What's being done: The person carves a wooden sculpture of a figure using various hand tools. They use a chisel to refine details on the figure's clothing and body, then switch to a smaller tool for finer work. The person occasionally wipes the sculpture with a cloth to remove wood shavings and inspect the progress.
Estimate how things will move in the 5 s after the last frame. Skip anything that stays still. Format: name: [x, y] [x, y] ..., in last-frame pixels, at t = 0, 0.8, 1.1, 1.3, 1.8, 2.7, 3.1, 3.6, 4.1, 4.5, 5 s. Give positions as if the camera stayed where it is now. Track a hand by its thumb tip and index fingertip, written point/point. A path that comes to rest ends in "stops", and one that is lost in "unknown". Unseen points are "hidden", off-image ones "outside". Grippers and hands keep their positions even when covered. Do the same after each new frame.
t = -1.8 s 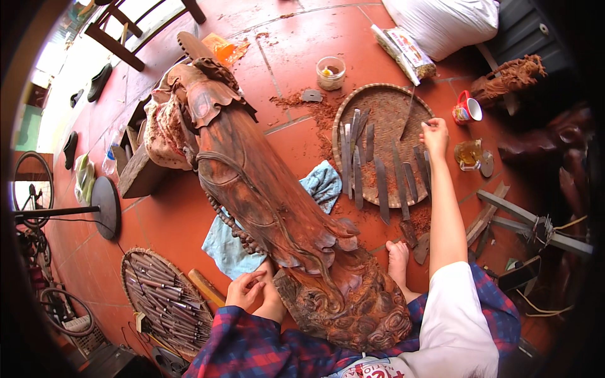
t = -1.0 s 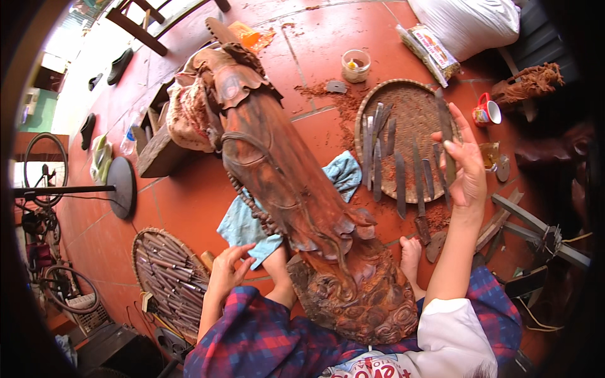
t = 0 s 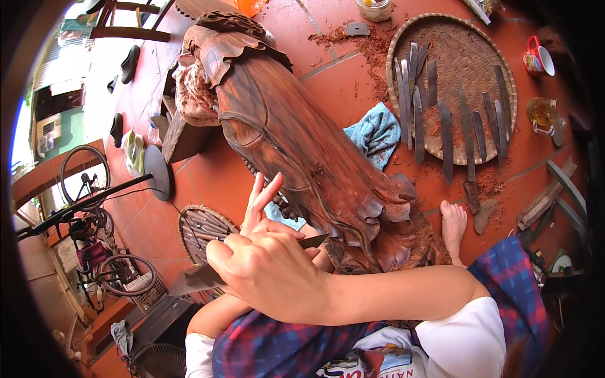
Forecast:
wide flat steel carving blade: [248, 263] [178, 220] [179, 220] [177, 234] [176, 226] [259, 267] [261, 249] [263, 259] [264, 251] [264, 254] [265, 260]
left hand: [315, 245]/[295, 235] [306, 252]/[282, 214] [310, 254]/[300, 231] [299, 247]/[290, 226] [310, 247]/[294, 215] [319, 256]/[302, 244] [326, 247]/[307, 233] [321, 248]/[301, 242] [317, 239]/[300, 237] [321, 246]/[298, 235] [326, 246]/[298, 243]
right hand: [230, 264]/[234, 259] [166, 232]/[195, 232] [165, 237]/[196, 234] [166, 250]/[196, 235] [165, 233]/[199, 233] [214, 285]/[224, 274] [217, 250]/[227, 245] [220, 267]/[223, 264] [217, 264]/[223, 259] [221, 262]/[226, 256] [222, 270]/[230, 266]

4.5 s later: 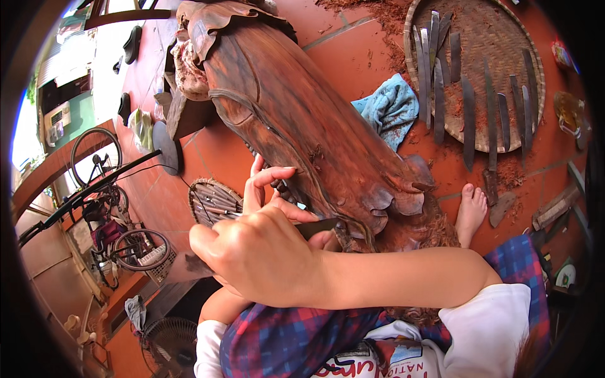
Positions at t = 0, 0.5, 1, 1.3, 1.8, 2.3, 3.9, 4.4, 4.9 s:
wide flat steel carving blade: [260, 243] [260, 250] [254, 258] [256, 258] [250, 259] [240, 243] [252, 244] [243, 243] [251, 237]
left hand: [324, 232]/[300, 221] [330, 234]/[299, 229] [330, 235]/[304, 220] [330, 231]/[304, 220] [327, 235]/[302, 218] [320, 227]/[295, 212] [332, 233]/[312, 222] [329, 226]/[311, 219] [331, 231]/[307, 215]
right hand: [215, 251]/[220, 246] [214, 261]/[223, 258] [220, 272]/[225, 262] [224, 272]/[223, 255] [221, 267]/[223, 260] [215, 255]/[220, 249] [208, 267]/[229, 240] [203, 269]/[224, 238] [216, 270]/[230, 246]

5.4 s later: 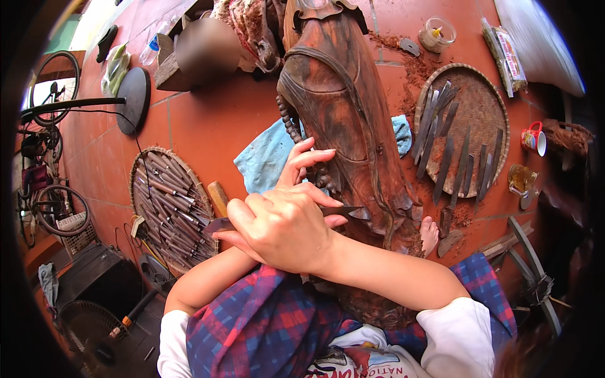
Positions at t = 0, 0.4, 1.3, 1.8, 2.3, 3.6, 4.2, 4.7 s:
wide flat steel carving blade: [282, 217] [278, 218] [197, 292] [453, 123] [485, 114] [486, 109] stops
left hand: [344, 228]/[330, 207] [345, 224]/[332, 204] [316, 282]/[326, 269] [319, 284]/[336, 259] [304, 272]/[319, 246] [292, 239]/[300, 230] [290, 238]/[297, 229] [272, 245]/[282, 239]
right hand: [223, 241]/[250, 223] [221, 244]/[248, 223] [232, 289]/[229, 278] [442, 174]/[444, 153] [484, 114]/[488, 108] [396, 158]/[396, 133] [395, 159]/[395, 135] [392, 168]/[394, 142]

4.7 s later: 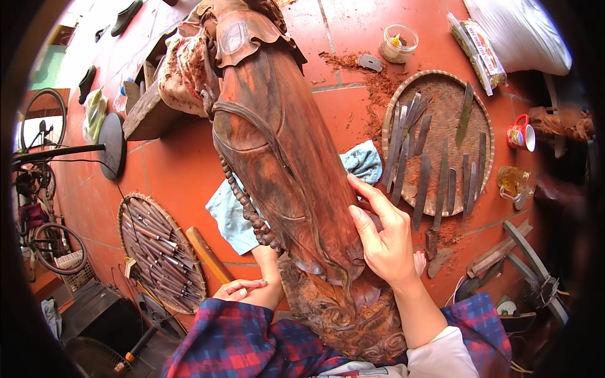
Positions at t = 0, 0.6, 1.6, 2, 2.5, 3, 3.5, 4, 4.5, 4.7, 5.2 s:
left hand: [249, 288]/[260, 280] [247, 288]/[257, 282] [255, 286]/[264, 279] [264, 279]/[267, 275] [267, 278]/[263, 282] [263, 275]/[255, 285] [270, 274]/[268, 276] [269, 271]/[266, 246] [263, 275]/[265, 271] [258, 262]/[261, 257] [256, 226]/[257, 221]
right hand: [352, 209]/[353, 180] [351, 209]/[352, 179] [364, 195]/[359, 169] [373, 187]/[368, 163] [377, 186]/[370, 165] unknown

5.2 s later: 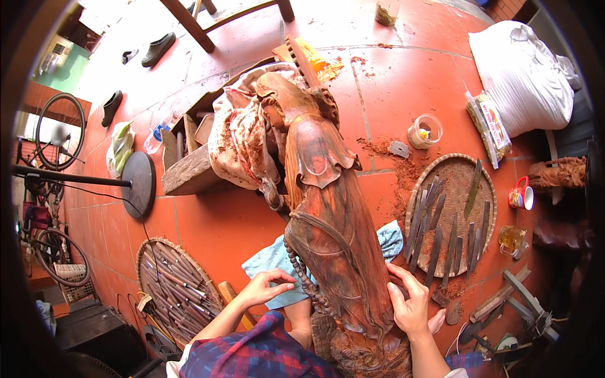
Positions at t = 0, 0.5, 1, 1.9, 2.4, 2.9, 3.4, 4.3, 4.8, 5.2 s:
left hand: [292, 287]/[291, 282] [288, 273]/[290, 269] [291, 270]/[292, 266] [316, 324]/[317, 317] [313, 318]/[314, 316] [310, 317]/[310, 317] stops
right hand: [389, 284]/[391, 266] [395, 281]/[393, 263] [398, 279]/[397, 262] [400, 262]/[396, 249] [402, 264]/[397, 251] [396, 265]/[392, 253] stops

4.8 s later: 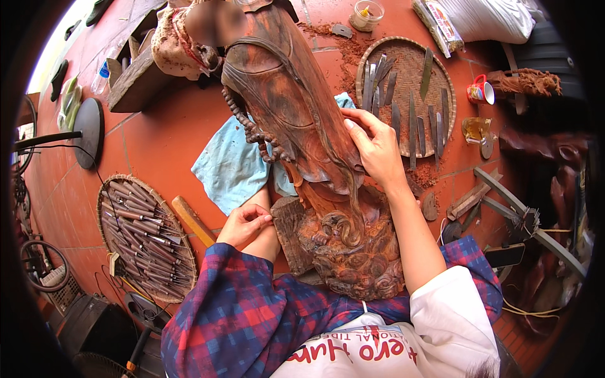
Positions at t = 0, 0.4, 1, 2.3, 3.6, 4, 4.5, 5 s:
right hand: [347, 121]/[343, 111] [349, 122]/[344, 111] [351, 120]/[345, 110] outside outside outside outside outside

